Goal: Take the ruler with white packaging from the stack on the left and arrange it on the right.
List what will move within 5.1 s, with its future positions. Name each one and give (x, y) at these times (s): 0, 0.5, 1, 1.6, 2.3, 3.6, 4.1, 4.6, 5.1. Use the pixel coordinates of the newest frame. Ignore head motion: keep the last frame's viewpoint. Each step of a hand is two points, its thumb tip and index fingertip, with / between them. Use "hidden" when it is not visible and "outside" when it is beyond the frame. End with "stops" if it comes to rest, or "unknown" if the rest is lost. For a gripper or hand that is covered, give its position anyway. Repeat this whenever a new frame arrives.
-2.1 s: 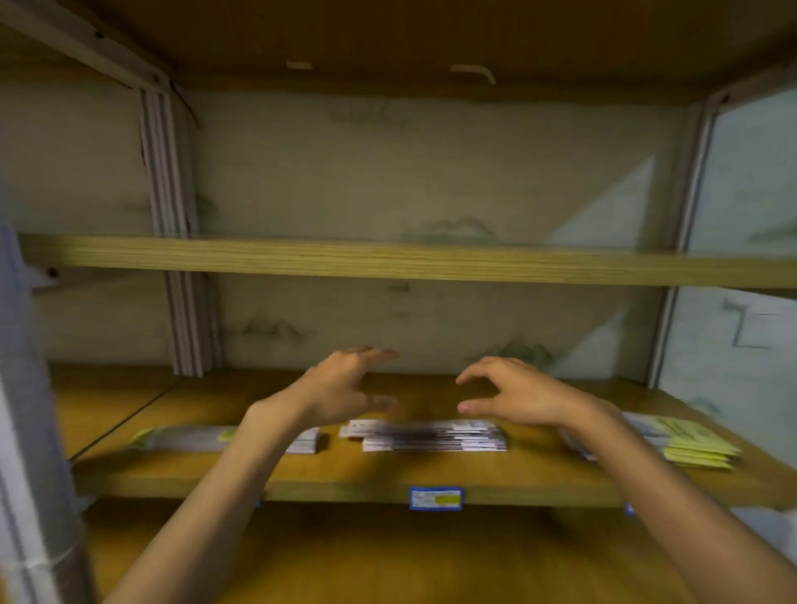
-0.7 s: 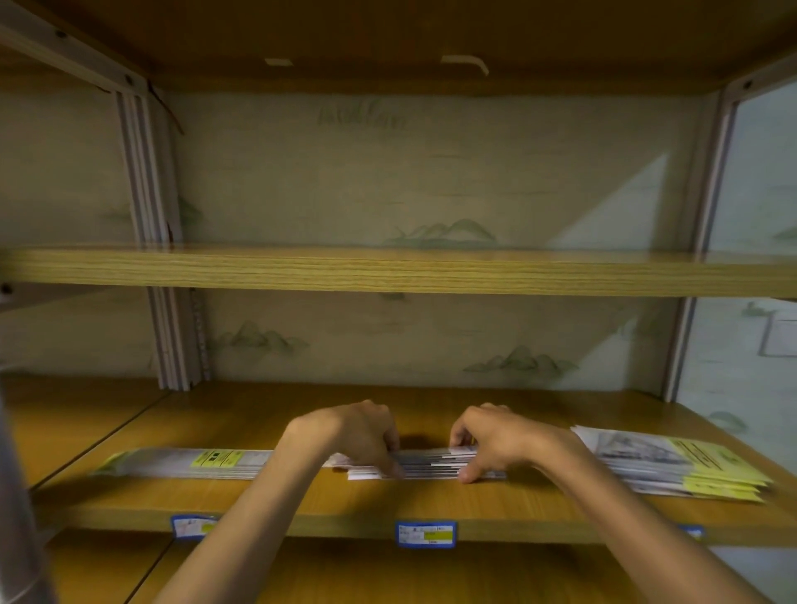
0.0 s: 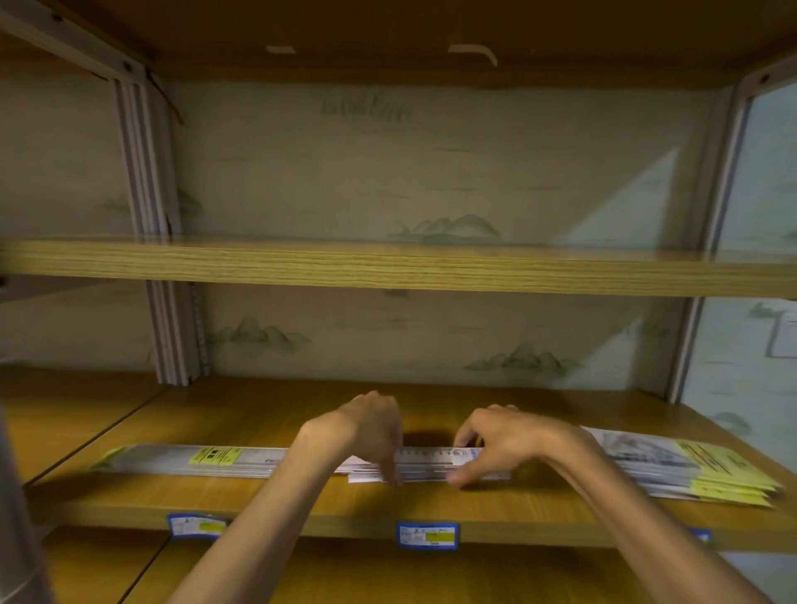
left hand: (403, 476)/(398, 451) (403, 475)/(396, 445) (401, 477)/(396, 440) (401, 478)/(402, 443) (405, 475)/(413, 431) (421, 458)/(422, 431) (433, 463)/(429, 434) (430, 461)/(426, 437) (423, 460)/(424, 442)
right hand: (447, 476)/(451, 451) (452, 470)/(455, 453) (453, 471)/(459, 458) (454, 475)/(460, 461) (453, 475)/(453, 447) (449, 465)/(438, 432) (445, 464)/(436, 426) (446, 469)/(435, 431) (434, 465)/(426, 438)

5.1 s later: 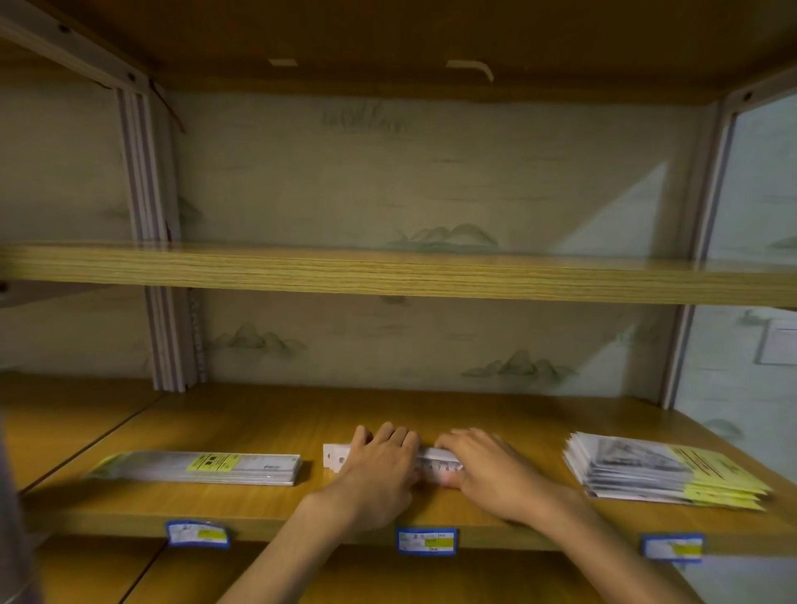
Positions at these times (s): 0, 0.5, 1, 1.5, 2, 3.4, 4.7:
stack of rulers in white packaging: (421, 465) (421, 387) (427, 400) (424, 406) (425, 406) (426, 408) (414, 403)
left hand: (422, 466)/(422, 448) (411, 374)/(357, 334) (422, 403)/(416, 358) (417, 418)/(406, 349) (419, 412)/(403, 341) (420, 420)/(422, 392) (425, 413)/(414, 401)
right hand: (433, 470)/(425, 444) (422, 408)/(422, 391) (417, 417)/(422, 383) (426, 417)/(418, 388) (425, 419)/(419, 395) (432, 431)/(432, 388) (431, 433)/(434, 401)

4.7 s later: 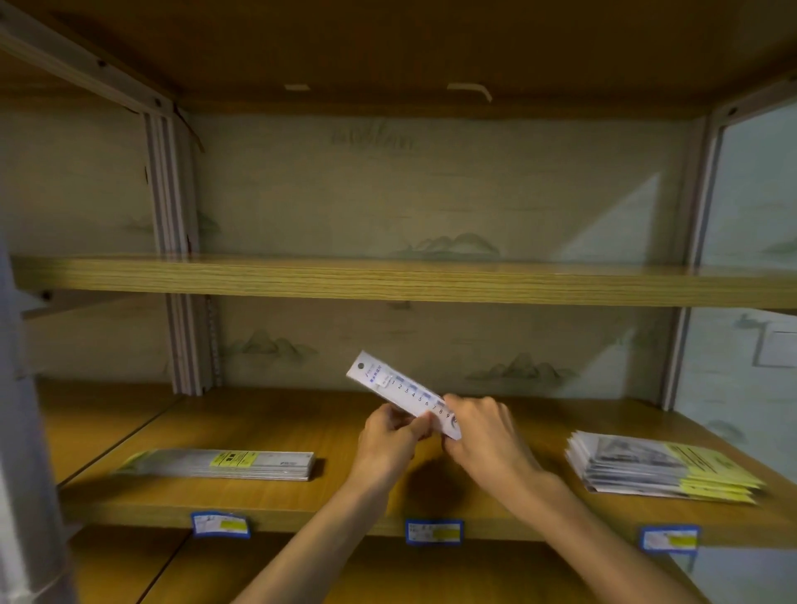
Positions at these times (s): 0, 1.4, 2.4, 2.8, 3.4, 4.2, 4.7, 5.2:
stack of rulers in white packaging: (421, 402) (415, 465) stops
left hand: (431, 411)/(421, 401) (408, 477)/(411, 442) (366, 480)/(385, 448) (370, 482)/(395, 449) (369, 483)/(389, 453) stops
right hand: (437, 430)/(439, 401) (443, 479)/(428, 449) (466, 481)/(452, 453) (475, 485)/(455, 454) (475, 488)/(460, 458) (478, 492)/(461, 457) stops

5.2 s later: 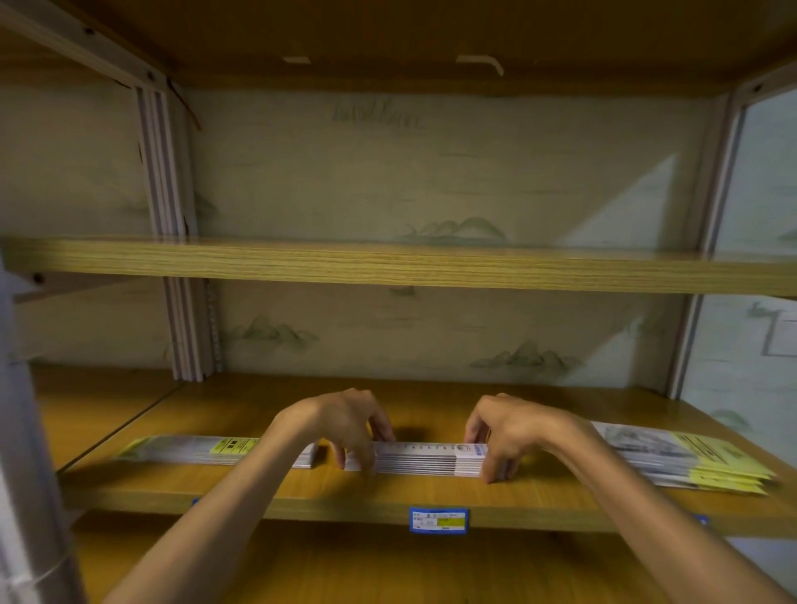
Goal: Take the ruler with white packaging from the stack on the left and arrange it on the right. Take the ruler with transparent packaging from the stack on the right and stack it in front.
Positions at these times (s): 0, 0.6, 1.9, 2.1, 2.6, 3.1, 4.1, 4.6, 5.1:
stack of ruler sets in transparent packaging with yellow tops: (677, 457) (677, 457) (677, 457) (677, 457) (677, 457) (677, 457) (671, 458) (675, 447) (668, 442)
left hand: (371, 470)/(395, 444) (393, 464)/(405, 441) (435, 372)/(435, 305) (480, 381)/(481, 316) (611, 394)/(601, 335) (646, 428)/(607, 392) (622, 462)/(595, 449) (626, 458)/(601, 432) (624, 461)/(607, 415)
right hand: (487, 478)/(469, 448) (462, 470)/(455, 447) (465, 382)/(467, 337) (522, 386)/(519, 346) (647, 402)/(619, 368) (647, 439)/(626, 405) (655, 464)/(627, 433) (661, 461)/(625, 416) (654, 464)/(625, 418)

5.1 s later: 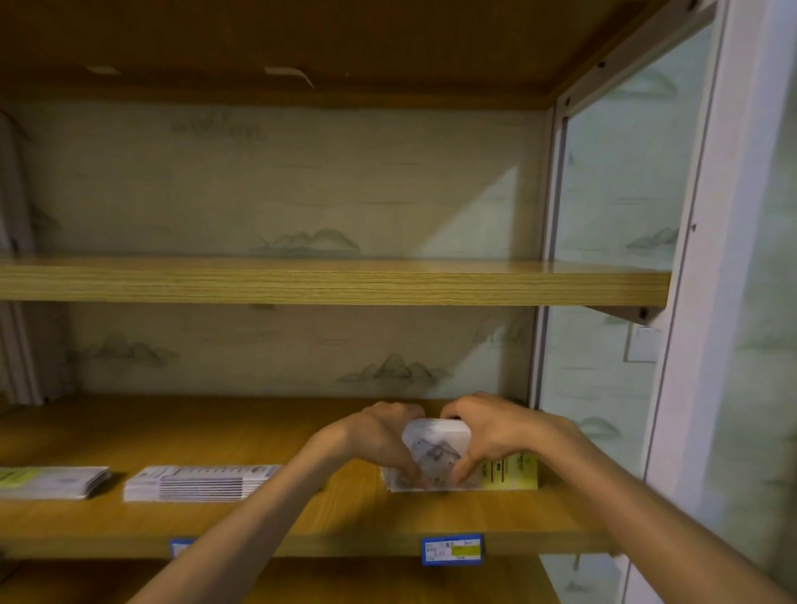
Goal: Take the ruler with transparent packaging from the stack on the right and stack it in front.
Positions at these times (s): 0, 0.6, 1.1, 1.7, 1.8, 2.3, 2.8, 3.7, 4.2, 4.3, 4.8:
stack of ruler sets in transparent packaging with yellow tops: (460, 457) (461, 459) (463, 462) (460, 462) (460, 463) (460, 462) (455, 439) (441, 415) stops
left hand: (423, 479)/(427, 429) (431, 487)/(431, 438) (435, 489)/(432, 436) (442, 481)/(433, 439) (441, 480)/(434, 439) (442, 480)/(431, 439) (433, 461)/(424, 435) (465, 463)/(437, 406) (453, 418)/(435, 376) (450, 420)/(433, 372) (454, 412)/(425, 363)
right hand: (450, 480)/(440, 433) (450, 485)/(441, 437) (453, 484)/(446, 440) (450, 484)/(447, 439) (451, 485)/(447, 440) (450, 480)/(446, 437) (476, 431)/(508, 367) (451, 432)/(471, 401) (454, 421)/(463, 383) (455, 421)/(464, 382) (452, 418)/(451, 393)

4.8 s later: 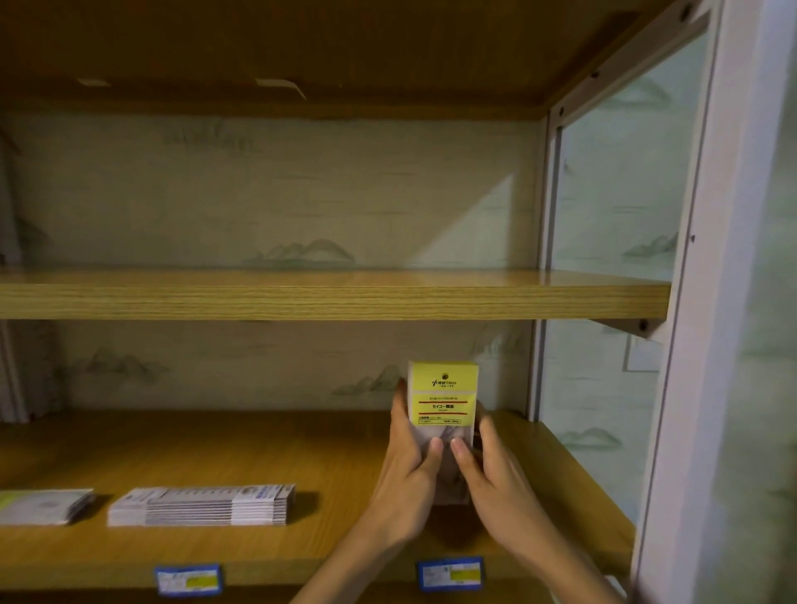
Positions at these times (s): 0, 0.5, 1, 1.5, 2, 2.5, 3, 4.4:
stack of ruler sets in transparent packaging with yellow tops: (442, 432) (444, 431) (444, 430) (446, 427) (449, 424) (447, 429) (448, 430) (465, 450)
left hand: (451, 429)/(421, 378) (448, 435)/(431, 380) (456, 437)/(438, 380) (457, 449)/(440, 388) (462, 445)/(439, 384) (464, 450)/(439, 390) (464, 461)/(433, 396) (450, 461)/(452, 411)
right hand: (449, 435)/(448, 408) (451, 432)/(451, 396) (450, 434)/(451, 396) (450, 437)/(451, 404) (455, 437)/(462, 387) (453, 449)/(468, 396) (454, 455)/(460, 400) (453, 428)/(459, 410)

